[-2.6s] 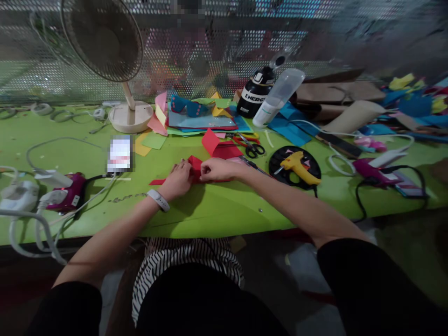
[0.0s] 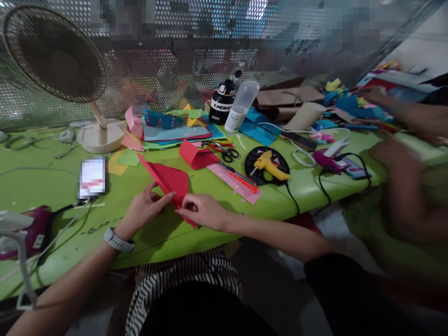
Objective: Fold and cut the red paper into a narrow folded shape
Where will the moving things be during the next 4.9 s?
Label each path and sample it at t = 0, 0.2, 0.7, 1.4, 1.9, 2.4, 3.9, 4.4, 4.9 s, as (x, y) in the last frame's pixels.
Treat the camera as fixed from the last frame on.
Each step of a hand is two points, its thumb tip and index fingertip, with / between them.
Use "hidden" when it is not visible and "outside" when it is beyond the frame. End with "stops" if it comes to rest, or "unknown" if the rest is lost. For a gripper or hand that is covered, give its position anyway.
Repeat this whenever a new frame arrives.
red folded paper triangle: (172, 185) (171, 184) (168, 189) (164, 188) (164, 190) (166, 190) hidden (167, 188) (167, 189)
black-handled scissors: (226, 152) (226, 152) (227, 154) (216, 190) (207, 208) (202, 214) (195, 212) stops
left hand: (172, 197)/(165, 187) (165, 191)/(160, 177) (156, 186)/(158, 185) (148, 184)/(150, 185) (153, 193)/(154, 186) (162, 200)/(155, 184) unknown
right hand: (178, 213)/(183, 213) (178, 205)/(185, 209) (228, 159)/(232, 159) (217, 193)/(224, 196) (205, 212)/(217, 216) (199, 217)/(211, 225) (191, 218)/(205, 224) stops

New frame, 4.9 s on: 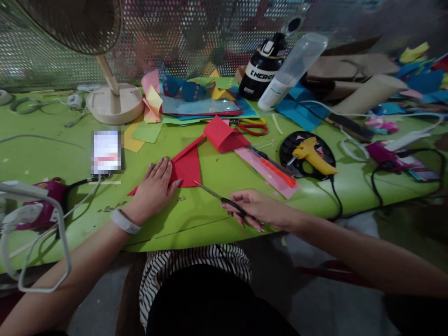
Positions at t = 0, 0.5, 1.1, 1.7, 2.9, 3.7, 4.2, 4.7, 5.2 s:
red folded paper triangle: (185, 169) (185, 170) (184, 170) (184, 170) hidden hidden (185, 170) (184, 175) (187, 182)
black-handled scissors: (224, 200) (219, 195) (216, 196) (211, 193) (199, 185) (195, 183) (195, 182) (232, 188) (271, 154)
right hand: (220, 205)/(230, 213) (215, 202)/(225, 210) (210, 202)/(222, 209) (206, 198)/(217, 208) (192, 192)/(207, 201) (188, 189)/(201, 196) (188, 191)/(201, 196) (228, 196)/(235, 196) (268, 153)/(279, 159)

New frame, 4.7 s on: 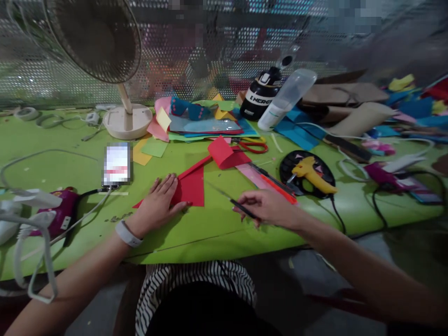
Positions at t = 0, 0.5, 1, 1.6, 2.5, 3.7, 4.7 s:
red folded paper triangle: (189, 188) (192, 195) (187, 203) (185, 206) (182, 203) (205, 198) (205, 199)
black-handled scissors: (234, 203) (273, 171) stops
left hand: (188, 204)/(179, 179) (188, 216)/(184, 182) (181, 220)/(184, 188) (175, 224)/(183, 189) (182, 224)/(184, 189) (211, 220)/(207, 188) (211, 227)/(213, 196)
right hand: (231, 210)/(238, 211) (270, 170)/(280, 176) (202, 215)/(194, 196) (201, 219)/(192, 198) (196, 202)/(194, 198) (212, 190)/(212, 194) (210, 186)/(206, 182)

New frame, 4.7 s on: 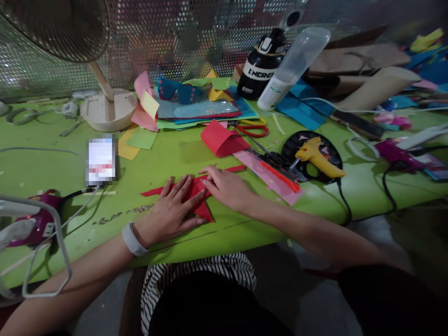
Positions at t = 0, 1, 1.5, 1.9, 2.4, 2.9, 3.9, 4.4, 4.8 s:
right hand: (203, 179)/(199, 174) (213, 220)/(205, 194) (215, 220)/(205, 194) (216, 220)/(206, 194) (218, 218)/(204, 196) stops

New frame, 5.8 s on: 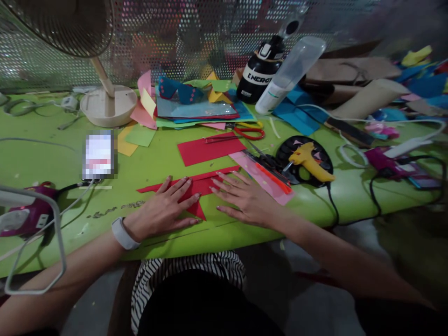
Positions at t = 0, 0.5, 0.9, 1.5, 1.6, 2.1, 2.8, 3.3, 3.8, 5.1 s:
red folded paper triangle: (197, 190) (198, 189) (202, 187) (202, 187) (203, 186) (201, 190) (196, 191) (190, 192) (186, 189) (190, 183)
left hand: (196, 222)/(200, 196) (197, 223)/(199, 195) (198, 224)/(199, 196) (203, 192)/(197, 191) (209, 196)/(199, 206) (211, 200)/(195, 206) (199, 204)/(180, 207) (182, 202)/(181, 181) (176, 199)/(181, 182) (182, 206)/(194, 201)
right hand: (220, 209)/(211, 192) (201, 193)/(213, 196) (220, 192)/(234, 192) (205, 194)/(221, 193) (205, 194)/(220, 193) (205, 197)/(220, 193) (205, 195)/(220, 192) (205, 218)/(199, 207) (191, 200)/(191, 200) (193, 190)/(188, 172)

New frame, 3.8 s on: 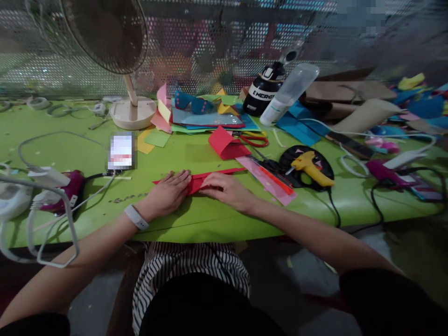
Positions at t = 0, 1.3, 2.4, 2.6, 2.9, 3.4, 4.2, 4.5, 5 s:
red folded paper triangle: (196, 183) (201, 177) stops
left hand: (187, 191)/(192, 178) (193, 196)/(203, 192) (184, 193)/(201, 184) (183, 194)/(202, 186) (187, 197)/(202, 188) (196, 202)/(203, 186) (185, 194)/(202, 188) (184, 195)/(200, 189) (191, 199)/(201, 189)
right hand: (201, 191)/(201, 192) (202, 185)/(198, 169) (212, 188)/(205, 183) (215, 186)/(206, 184) (220, 187)/(206, 186) (218, 191)/(205, 184) (217, 212)/(206, 183) stops

